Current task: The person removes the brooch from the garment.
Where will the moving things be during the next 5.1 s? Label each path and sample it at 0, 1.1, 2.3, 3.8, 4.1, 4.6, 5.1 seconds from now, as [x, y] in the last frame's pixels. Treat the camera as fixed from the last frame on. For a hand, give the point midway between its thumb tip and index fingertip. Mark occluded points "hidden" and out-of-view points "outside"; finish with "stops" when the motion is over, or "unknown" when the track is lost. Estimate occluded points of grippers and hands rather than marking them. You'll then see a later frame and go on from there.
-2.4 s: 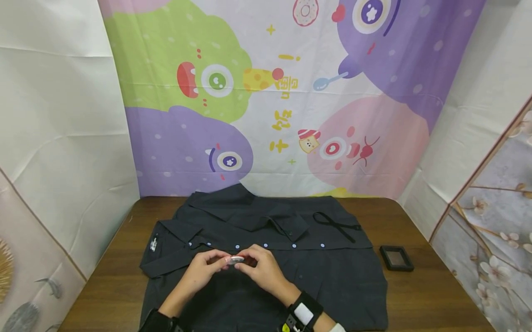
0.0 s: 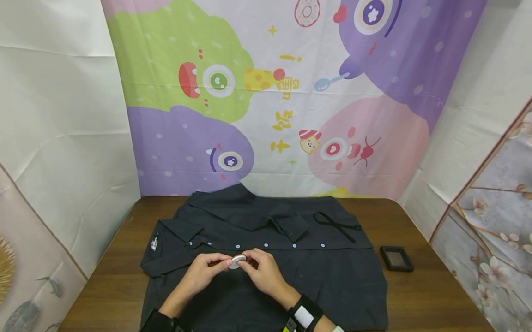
right hand: [238, 255] [238, 258] [237, 261] [236, 268] stops

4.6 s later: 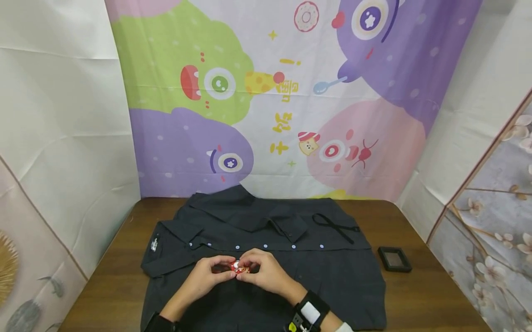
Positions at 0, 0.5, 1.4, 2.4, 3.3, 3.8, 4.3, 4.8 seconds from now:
round red brooch: [239, 267] [240, 270] [240, 270] [243, 268] [245, 265] [247, 264] [252, 261] [254, 259]
right hand: [236, 267] [237, 270] [235, 270] [239, 268] [240, 264] [242, 263] [246, 260] [248, 260]

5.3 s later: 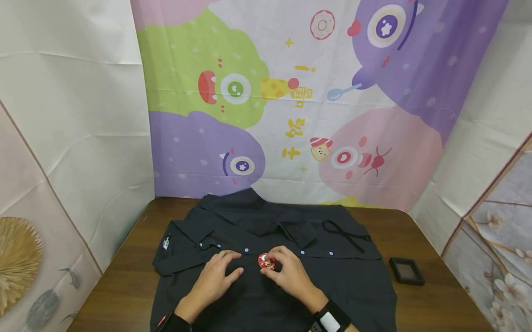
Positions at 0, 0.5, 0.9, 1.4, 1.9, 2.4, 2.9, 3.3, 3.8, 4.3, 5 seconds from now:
round red brooch: [266, 261] [270, 261] [274, 259] [276, 258] [281, 254] [285, 255] [288, 254] [292, 252] [297, 253] [304, 252] [311, 248]
right hand: [261, 261] [264, 259] [267, 258] [270, 256] [275, 251] [277, 252] [281, 252] [284, 250] [288, 252] [296, 250] [302, 246]

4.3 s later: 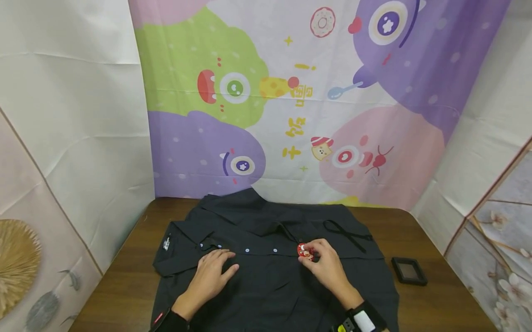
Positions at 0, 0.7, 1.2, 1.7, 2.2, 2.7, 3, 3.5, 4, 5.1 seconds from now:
round red brooch: [305, 252] [312, 249] [319, 247] [327, 248] [334, 248] [343, 247] [349, 248] [358, 249] [364, 248] [384, 249]
right hand: [296, 250] [303, 246] [310, 245] [318, 245] [325, 245] [334, 245] [339, 245] [347, 245] [354, 244] [372, 246]

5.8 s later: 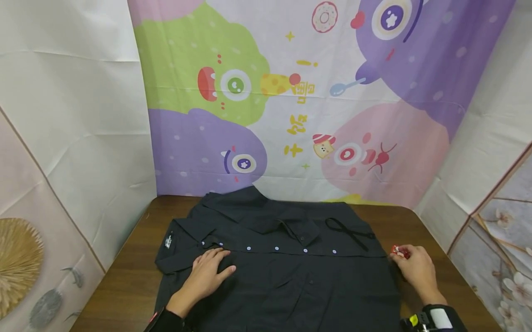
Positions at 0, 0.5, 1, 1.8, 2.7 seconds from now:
round red brooch: [399, 252] [408, 257] [410, 259] [408, 261] [409, 264]
right hand: [387, 249] [397, 253] [399, 255] stops

